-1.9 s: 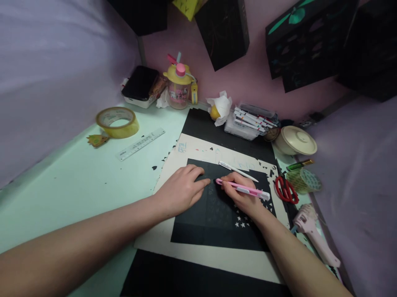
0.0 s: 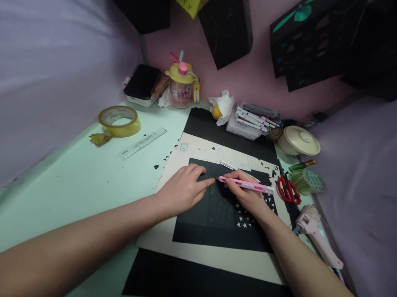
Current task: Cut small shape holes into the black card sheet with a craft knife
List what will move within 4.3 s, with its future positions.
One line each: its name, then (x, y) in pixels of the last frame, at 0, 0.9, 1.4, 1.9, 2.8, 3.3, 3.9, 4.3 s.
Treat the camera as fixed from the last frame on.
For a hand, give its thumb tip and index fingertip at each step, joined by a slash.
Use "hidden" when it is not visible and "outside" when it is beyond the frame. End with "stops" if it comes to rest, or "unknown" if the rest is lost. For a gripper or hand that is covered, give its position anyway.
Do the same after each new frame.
pink craft knife: (246, 185) (244, 181) (244, 180) (243, 179) stops

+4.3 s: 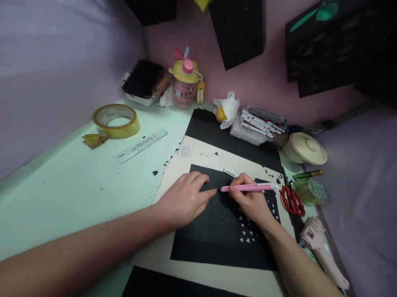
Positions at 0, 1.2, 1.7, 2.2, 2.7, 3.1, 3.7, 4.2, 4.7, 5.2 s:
pink craft knife: (249, 187) (249, 189) (249, 188) (261, 191) (256, 201) (246, 215) (245, 215) (240, 219) stops
right hand: (230, 185)/(234, 191) (229, 186)/(234, 192) (230, 186)/(235, 192) (243, 184)/(249, 195) (234, 194)/(235, 193) (226, 196)/(228, 202) (224, 197)/(225, 202) (221, 198)/(224, 204) (221, 199)/(224, 207) (222, 200)/(225, 208)

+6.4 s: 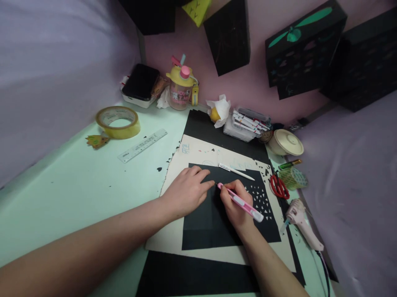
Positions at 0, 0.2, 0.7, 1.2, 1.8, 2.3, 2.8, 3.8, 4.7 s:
pink craft knife: (240, 202) (239, 201) (242, 198) (242, 197) (243, 196) (242, 196) (243, 196) (252, 195) (245, 188)
right hand: (222, 187)/(225, 194) (222, 186)/(224, 193) (222, 185)/(226, 192) (222, 184)/(226, 191) (224, 184)/(227, 190) (224, 185)/(227, 191) (224, 185)/(227, 191) (232, 184)/(233, 187) (228, 184)/(227, 186)

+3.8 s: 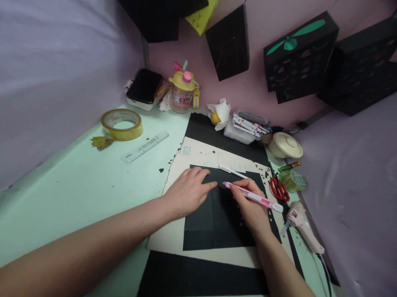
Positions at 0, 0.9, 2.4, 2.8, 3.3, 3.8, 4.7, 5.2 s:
pink craft knife: (252, 196) (245, 189) stops

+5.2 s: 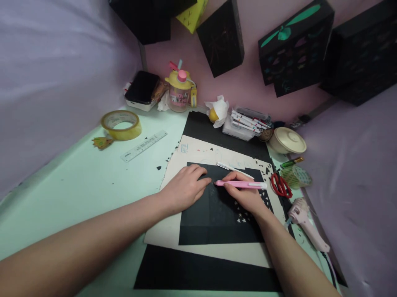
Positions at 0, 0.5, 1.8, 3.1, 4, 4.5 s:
pink craft knife: (241, 184) (244, 179) (241, 188) (242, 195) stops
right hand: (226, 184)/(225, 184) (228, 176)/(227, 179) (225, 184)/(225, 187) (226, 189)/(225, 190) stops

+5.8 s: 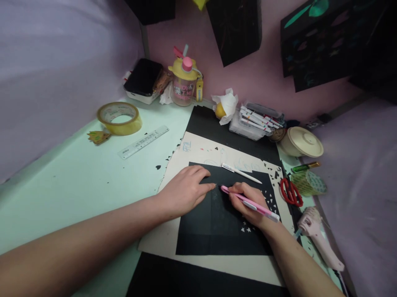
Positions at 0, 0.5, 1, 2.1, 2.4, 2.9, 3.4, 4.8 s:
pink craft knife: (249, 203) (249, 202) (251, 201) (249, 195) stops
right hand: (231, 196)/(231, 197) (231, 195)/(231, 196) (233, 193)/(233, 194) (229, 191)/(226, 191) stops

